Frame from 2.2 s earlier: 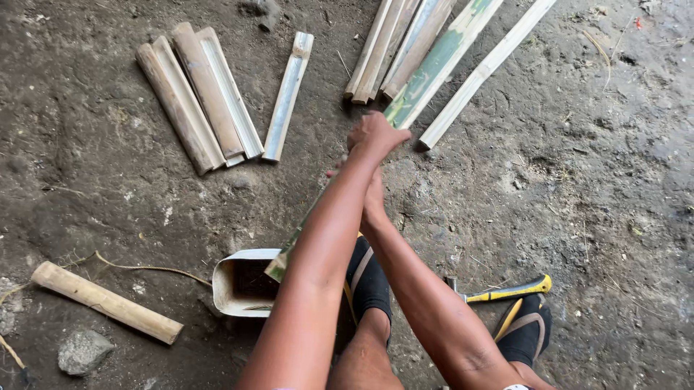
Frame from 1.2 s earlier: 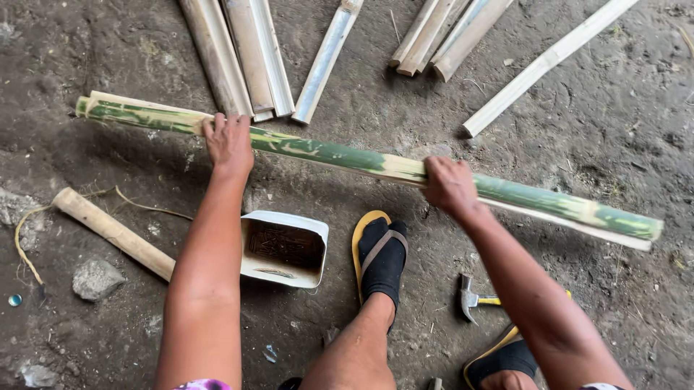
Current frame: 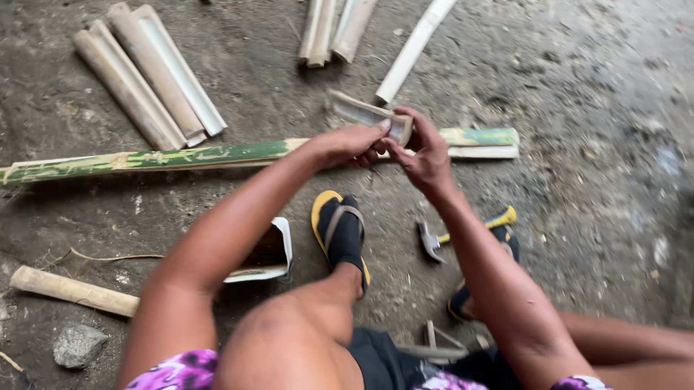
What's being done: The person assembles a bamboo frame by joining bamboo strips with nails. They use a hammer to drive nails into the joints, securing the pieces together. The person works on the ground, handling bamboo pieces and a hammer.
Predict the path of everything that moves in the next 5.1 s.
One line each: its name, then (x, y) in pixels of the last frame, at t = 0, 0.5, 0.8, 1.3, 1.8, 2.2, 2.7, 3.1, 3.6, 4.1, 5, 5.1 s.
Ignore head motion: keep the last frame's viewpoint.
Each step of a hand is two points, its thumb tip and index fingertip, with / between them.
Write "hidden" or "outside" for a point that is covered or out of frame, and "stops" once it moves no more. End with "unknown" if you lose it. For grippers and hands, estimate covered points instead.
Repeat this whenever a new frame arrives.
long green bamboo strip: (247, 153) (247, 153) (247, 153) (247, 153) (266, 142) (247, 144) (165, 144) (193, 141) (209, 162) stops
short split bamboo piece: (371, 116) (474, 171) (470, 148) (442, 155) (505, 165) (514, 155) (442, 164) (428, 169) (436, 178) (428, 177) stops
yellow and black claw hammer: (461, 233) (461, 233) (461, 233) (461, 233) (461, 233) (461, 233) (461, 233) (461, 233) (461, 233) (461, 233) (459, 219) (469, 216)
left hand: (394, 121)/(392, 153) (390, 118)/(390, 115) (440, 187)/(439, 163) (457, 157)/(453, 164) (421, 144)/(417, 124) (390, 140)/(394, 124) (271, 157)/(278, 142) (289, 156)/(296, 136) (448, 190)/(456, 147) (442, 191)/(450, 150) (435, 184)/(442, 141) (436, 185)/(442, 141)
right hand: (382, 135)/(396, 101) (497, 169)/(512, 145) (490, 152)/(513, 124) (452, 209)/(453, 169) (526, 172)/(542, 143) (547, 151)/(565, 111) (468, 182)/(464, 145) (435, 192)/(446, 150) (435, 186)/(450, 146) (443, 185)/(442, 146) (452, 226)/(452, 216) (458, 222)/(461, 216)

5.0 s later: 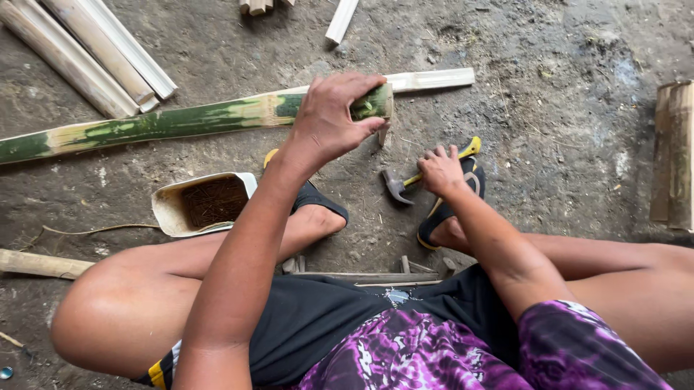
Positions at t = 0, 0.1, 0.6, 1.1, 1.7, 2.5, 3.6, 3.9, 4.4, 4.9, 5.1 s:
long green bamboo strip: (163, 126) (159, 128) (146, 141) (81, 174) (80, 160) (156, 157) (127, 169) (124, 173) (148, 158) (157, 141) (160, 142)
short split bamboo piece: (385, 125) (384, 124) (388, 129) (369, 136) (367, 134) (403, 134) stops
yellow and black claw hammer: (428, 171) (437, 166) (430, 83) (399, 86) (397, 87) (437, 92) (477, 148) (506, 147) (426, 73) (403, 70) (404, 70)
left hand: (382, 126)/(382, 80) (383, 126)/(382, 80) (387, 120)/(385, 68) (221, 190)/(219, 194) (236, 193)/(234, 193) (405, 55)/(408, 41) (416, 104)/(418, 96) (417, 101)/(421, 87) (406, 123)/(407, 75) (389, 120)/(391, 79) (387, 120)/(386, 83)
right hand: (425, 180)/(424, 170) (429, 174)/(432, 169) (409, 90)/(415, 95) (382, 93)/(394, 95) (377, 91)/(389, 95) (412, 86)/(418, 95) (501, 200)/(514, 198) (514, 194)/(520, 197) (403, 121)/(417, 93) (385, 120)/(399, 91) (383, 121)/(399, 90)

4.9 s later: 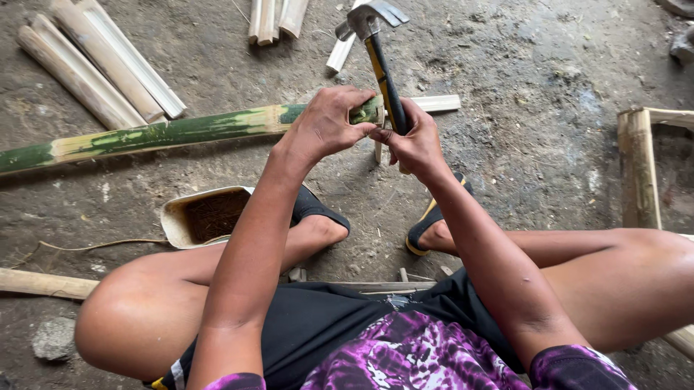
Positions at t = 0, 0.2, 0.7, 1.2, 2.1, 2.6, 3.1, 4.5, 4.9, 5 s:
long green bamboo strip: (163, 133) (168, 134) (156, 134) (160, 136) (157, 137) (160, 139) (165, 134) (140, 129) (142, 141) (141, 143)
short split bamboo piece: (381, 143) (384, 141) (376, 139) (379, 141) (383, 137) (379, 142) (383, 141) (367, 133) (370, 140) (371, 141)
yellow and black claw hammer: (386, 85) (387, 84) (385, 85) (425, 108) (459, 116) (519, 109) (449, 137) (381, 70) (380, 78) (378, 78)
left hand: (374, 129)/(376, 92) (372, 129)/(371, 96) (374, 129)/(374, 96) (381, 134)/(379, 94) (386, 126)/(383, 89) (383, 129)/(381, 94) (380, 129)/(376, 93) (241, 198)/(240, 197) (276, 146)/(276, 137) (318, 128)/(310, 96)
right hand: (371, 130)/(383, 105) (369, 130)/(384, 104) (370, 132)/(386, 103) (424, 145)/(433, 146) (488, 160)/(499, 171) (500, 156)/(498, 168) (462, 171)/(483, 178) (371, 91)/(376, 107) stops

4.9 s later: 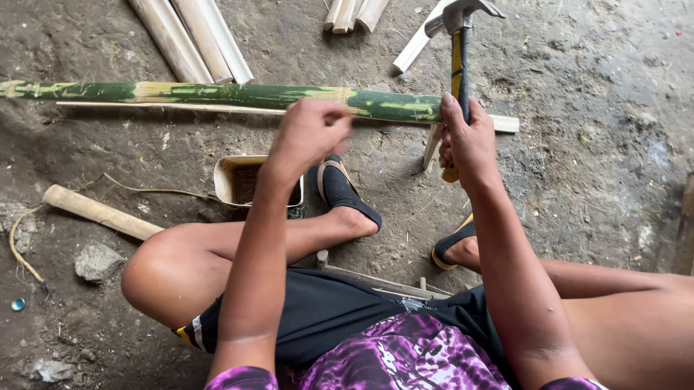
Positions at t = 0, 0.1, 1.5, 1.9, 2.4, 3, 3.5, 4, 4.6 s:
long green bamboo strip: (222, 94) (221, 96) (245, 92) (242, 93) (245, 92) (245, 94) (246, 93) (269, 70) (209, 107)
short split bamboo piece: (433, 143) (433, 144) (445, 142) (441, 141) (445, 139) (443, 142) (443, 137) (436, 139) (398, 168)
yellow and black claw hammer: (460, 85) (458, 84) (538, 122) (621, 102) (520, 118) (653, 87) (625, 107) (464, 160) (416, 186)
left hand: (338, 129)/(339, 121) (387, 120)/(387, 87) (464, 100)/(459, 93) (462, 101)/(460, 94) (462, 102)/(459, 93) (451, 136)/(451, 65) (452, 134)/(450, 73) (463, 117)/(455, 74) (359, 100)/(362, 91)
right hand: (448, 98)/(448, 115) (447, 99)/(447, 116) (555, 170)/(544, 186) (596, 155)/(566, 170) (544, 148)/(547, 171) (653, 154)/(607, 179) (566, 154)/(564, 190) (439, 180)/(441, 192) (383, 112)/(385, 99)

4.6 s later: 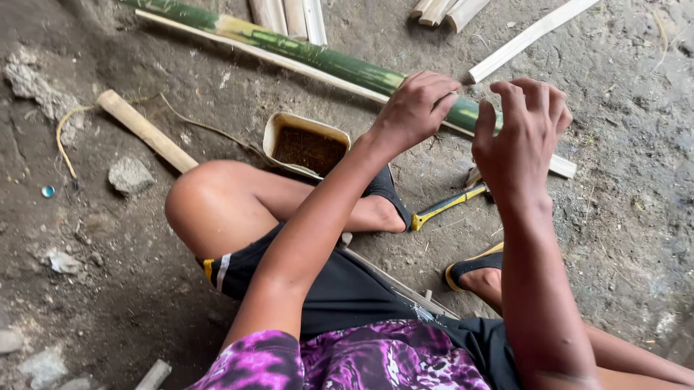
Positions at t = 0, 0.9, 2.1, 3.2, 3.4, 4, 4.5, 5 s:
long green bamboo strip: (309, 54) (381, 15) (281, 42) (507, 79) (573, 105) (582, 108) (600, 132) outside
short split bamboo piece: (475, 173) hidden (509, 163) outside outside outside outside hidden
short split bamboo piece: (467, 13) outside outside outside (513, 49) (434, 22) (341, 6) (465, 81)
left hand: (455, 94)/(459, 86) (466, 39)/(464, 25) (353, 59)/(368, 41) (487, 68)/(475, 64) (513, 106)/(509, 107) (443, 80)/(446, 37) (383, 35)/(372, 16) (462, 102)/(454, 84)
right hand: (488, 113)/(496, 100) (545, 85)/(535, 85) (411, 99)/(412, 63) (568, 142)/(583, 93) (574, 114)/(565, 87) (567, 116)/(563, 83) (585, 129)/(570, 117) outside

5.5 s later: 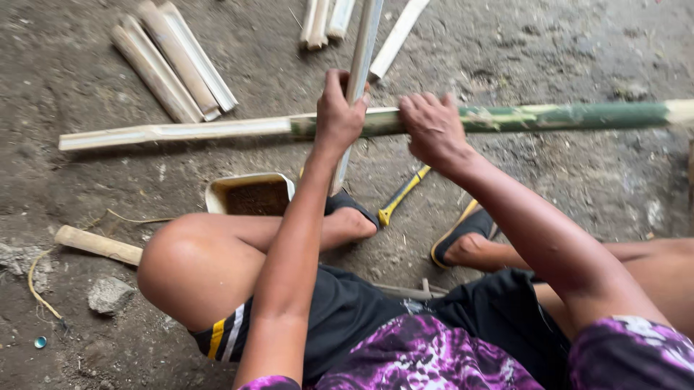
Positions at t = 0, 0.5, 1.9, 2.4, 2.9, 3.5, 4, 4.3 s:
long green bamboo strip: (596, 115) (593, 61) (539, 71) (549, 82) (554, 81) (528, 90) (514, 92) (513, 94)
short split bamboo piece: (356, 87) (287, 103) (332, 129) (340, 135) (343, 139) (339, 158) stops
yellow and black claw hammer: (408, 187) (408, 187) (398, 182) (440, 197) (422, 97) (378, 91) (369, 95) (368, 95)
left hand: (369, 87)/(353, 67) (306, 111)/(301, 97) (328, 104)/(337, 106) (333, 109)/(344, 110) (342, 108)/(348, 108) (326, 125)/(348, 123) (326, 125)/(341, 132) (327, 126)/(348, 127)
right hand: (420, 128)/(404, 104) (489, 76)/(479, 82) (408, 168)/(414, 157) (423, 194)/(428, 201) (406, 146)/(427, 138) (364, 121)/(374, 108) (362, 124)/(378, 118) (364, 123)/(378, 120)

